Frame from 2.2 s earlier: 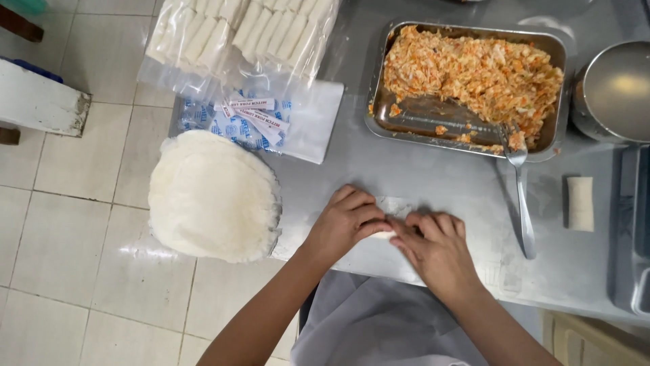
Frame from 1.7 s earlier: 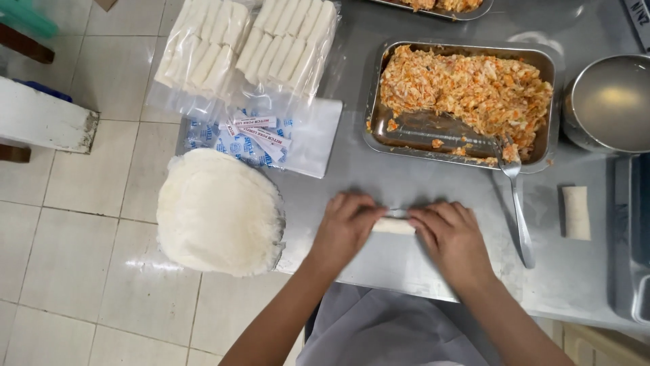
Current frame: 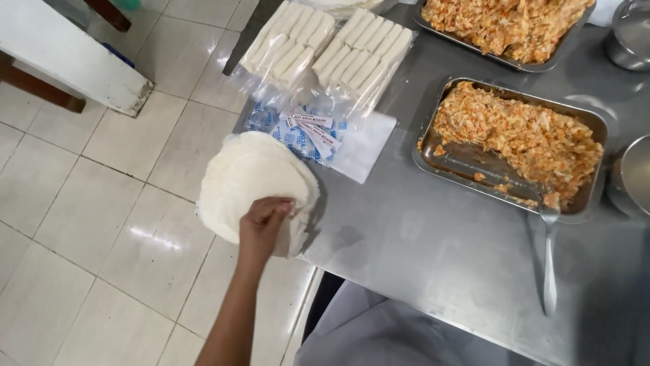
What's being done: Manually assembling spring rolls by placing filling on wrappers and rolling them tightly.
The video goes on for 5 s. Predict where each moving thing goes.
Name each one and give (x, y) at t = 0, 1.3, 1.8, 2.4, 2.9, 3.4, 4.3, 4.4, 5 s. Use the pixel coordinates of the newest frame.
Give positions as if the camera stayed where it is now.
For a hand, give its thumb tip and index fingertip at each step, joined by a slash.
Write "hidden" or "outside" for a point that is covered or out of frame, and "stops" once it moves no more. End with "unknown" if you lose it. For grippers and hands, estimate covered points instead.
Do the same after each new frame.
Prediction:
spring roll wrapper: (279, 203) (435, 257) (442, 262) (439, 270) (461, 286) (476, 282) (481, 274) (480, 280) (455, 280)
spring roll wrapper: (269, 195) (436, 255) (444, 259) (435, 252) (437, 258) (425, 266) (421, 256) (404, 256) (326, 236)
left hand: (291, 205)/(293, 206) (470, 322)/(457, 311) (446, 301)/(460, 302) (451, 263)/(466, 265) (448, 253)/(443, 251) (440, 249)/(436, 246) (411, 221)/(409, 224) (383, 214)/(383, 218) (275, 195)/(276, 207)
right hand: (609, 335)/(602, 313) (471, 323)/(478, 297) (473, 301)/(495, 310) (473, 308)/(475, 320) (490, 278)/(492, 274) (499, 277)/(499, 269) (515, 260)/(514, 264) (528, 267)/(526, 273) (544, 274)/(537, 277)

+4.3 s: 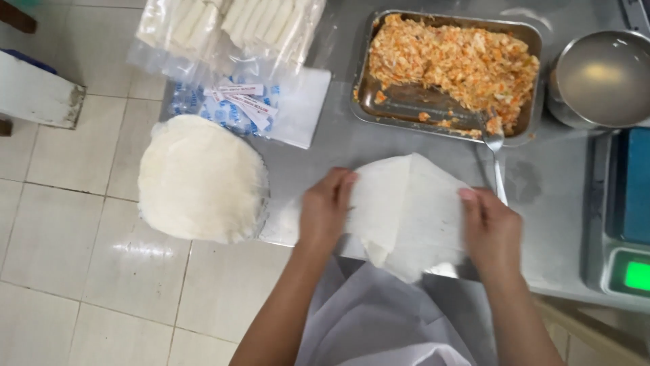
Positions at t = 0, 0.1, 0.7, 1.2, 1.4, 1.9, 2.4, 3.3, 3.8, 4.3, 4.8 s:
spring roll wrapper: (432, 216) (432, 222) (408, 228) (403, 219) (386, 221) (384, 216) (435, 194) (416, 206) (374, 194) stops
spring roll wrapper: (376, 211) (360, 214) (280, 213) (290, 204) (305, 211) (315, 200) (218, 174) (204, 183) stops
metal fork: (498, 171) (498, 171) (498, 171) (498, 171) (498, 171) (498, 171) (498, 171) (498, 171) (436, 103) (527, 139) (548, 122)
left hand: (352, 178)/(353, 181) (322, 177)/(325, 181) (206, 182)/(213, 194) (200, 185)/(208, 167) (256, 193)/(268, 165) (283, 189)/(275, 191) (210, 168)/(199, 146) (363, 209)/(365, 189) (354, 111)/(348, 97) (357, 111)/(352, 101) (357, 112)/(356, 100)
right hand: (462, 194)/(464, 199) (476, 199)/(476, 205) (491, 202)/(487, 207) (480, 226)/(493, 192) (428, 224)/(421, 201) (382, 181)/(381, 180) (483, 227)/(478, 206) (492, 202)/(507, 172) (474, 141)/(445, 107) (595, 184)/(555, 142) (600, 167)/(573, 130)

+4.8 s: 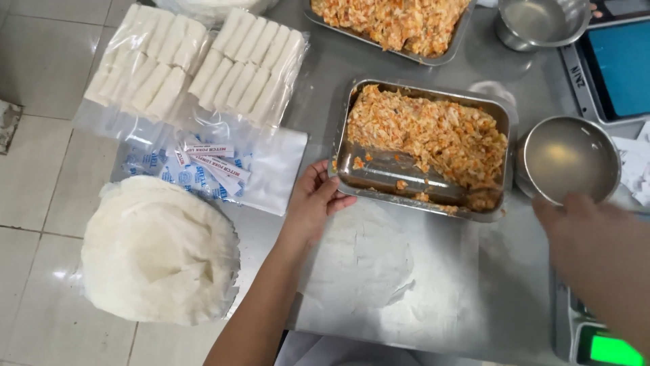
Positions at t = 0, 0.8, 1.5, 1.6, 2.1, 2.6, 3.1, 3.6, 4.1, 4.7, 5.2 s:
spring roll wrapper: (355, 259) (355, 259) (355, 259) (355, 259) (348, 267) (339, 282) (335, 296) (347, 270) (333, 275) (347, 272) (343, 262)
metal fork: (520, 198) (373, 286) (363, 296) (363, 295) (472, 252) (474, 266) stops
left hand: (336, 179)/(335, 163) (319, 320)/(319, 311) (314, 336)/(311, 339) (316, 340)/(311, 343) (326, 283)/(320, 283) (319, 287)/(321, 282) (319, 332)/(313, 306) (348, 233)/(355, 216) (300, 301)/(300, 291) (320, 303)/(331, 301) (328, 291)/(336, 247)
right hand: (569, 246)/(543, 207) (422, 317)/(401, 291) (405, 319)/(383, 295) (404, 326)/(379, 293) (476, 293)/(476, 269) (344, 337)/(325, 317) (338, 335)/(337, 319) (345, 323)/(338, 298) (354, 304)/(353, 294) (328, 296)/(320, 258) (339, 299)/(338, 280)

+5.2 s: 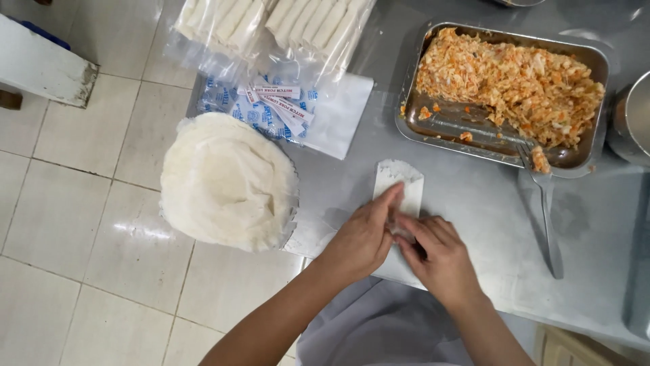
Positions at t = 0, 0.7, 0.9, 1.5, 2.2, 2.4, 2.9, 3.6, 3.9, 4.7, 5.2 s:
spring roll: hidden hidden hidden hidden hidden hidden hidden hidden hidden (619, 243) (625, 255)
spring roll: hidden hidden hidden hidden hidden hidden hidden outside outside (577, 242) (582, 241)
spring roll wrapper: (398, 208) (403, 228) (408, 241) (407, 241) (405, 231) (410, 219) (415, 210) outside outside (599, 234) (604, 236)
spring roll wrapper: (234, 183) (234, 183) (234, 183) (234, 183) (234, 183) (234, 183) (234, 183) (234, 183) (234, 183) (299, 217) (414, 227)
left hand: (386, 228)/(398, 186) (385, 251)/(404, 247) (399, 282)/(407, 266) (401, 264)/(398, 250) (398, 243)/(401, 220) (398, 213)/(395, 206) (405, 219)/(411, 193) (449, 263)/(447, 263) (437, 288)/(434, 285) (264, 193)/(282, 199) (357, 251)/(353, 232)
right hand: (397, 237)/(398, 218) (541, 233)/(565, 174) (413, 249)/(401, 197) (425, 259)/(414, 249) (412, 247)/(413, 230) (426, 226)/(422, 214) (431, 221)/(424, 199) outside unknown

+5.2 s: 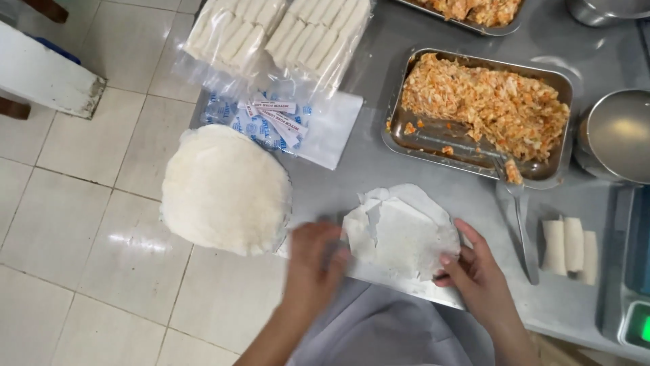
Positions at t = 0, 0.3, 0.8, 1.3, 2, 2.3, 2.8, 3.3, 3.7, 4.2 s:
spring roll wrapper: (401, 234) (417, 231) (439, 233) (455, 244) (430, 237) (427, 229) stops
metal fork: (520, 224) (520, 224) (520, 224) (520, 224) (522, 223) (552, 194) (560, 179) (507, 213) (468, 276) (468, 268)
left hand: (345, 251)/(342, 234) (430, 296)/(454, 291) (408, 284)/(405, 254) (413, 262)/(401, 258) (393, 239)/(405, 216) (394, 133)/(386, 123) (391, 141)/(387, 133) (386, 217)/(384, 203) (403, 262)/(399, 257) (406, 262)/(400, 258)
right hand: (445, 257)/(456, 222) (467, 236)/(469, 215) (456, 301)/(442, 287) (459, 315)/(447, 294) (506, 268)/(517, 242) (585, 247)/(570, 209) (615, 220)/(587, 183) (568, 253)/(535, 224) (521, 320)/(478, 281) (502, 307)/(480, 266)

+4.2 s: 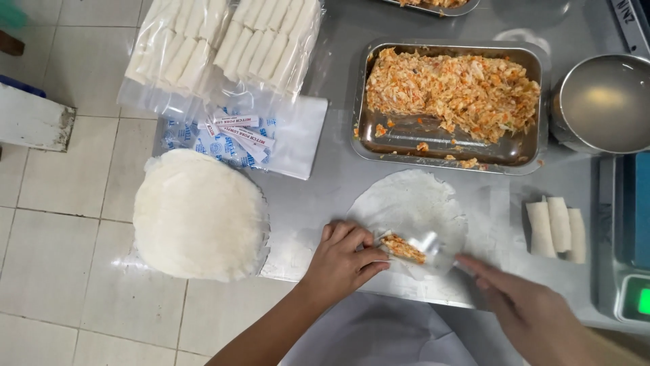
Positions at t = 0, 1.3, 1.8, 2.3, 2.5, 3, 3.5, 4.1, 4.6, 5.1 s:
spring roll wrapper: (408, 224) (407, 220) (401, 232) (399, 226) (409, 227) (413, 224) (388, 223) (378, 253) (376, 250) (374, 240)
metal fork: (452, 259) (508, 205) stops
left hand: (388, 263)/(382, 259) (402, 244)/(398, 225) (371, 252)/(375, 238) (359, 236)/(371, 227) (402, 247)/(420, 242) (407, 246)/(422, 214) (371, 245)/(398, 243) (381, 285)/(388, 276) (367, 259)/(371, 246) (368, 252)/(372, 230)
right hand: (492, 292)/(466, 254) (405, 248)/(401, 227) (409, 261)/(411, 252) (384, 245)/(381, 216) (406, 257)/(412, 203) (415, 254)/(421, 223) (545, 178)/(579, 146) (385, 277)/(381, 219) (377, 269)/(376, 253) (381, 252)/(378, 227)

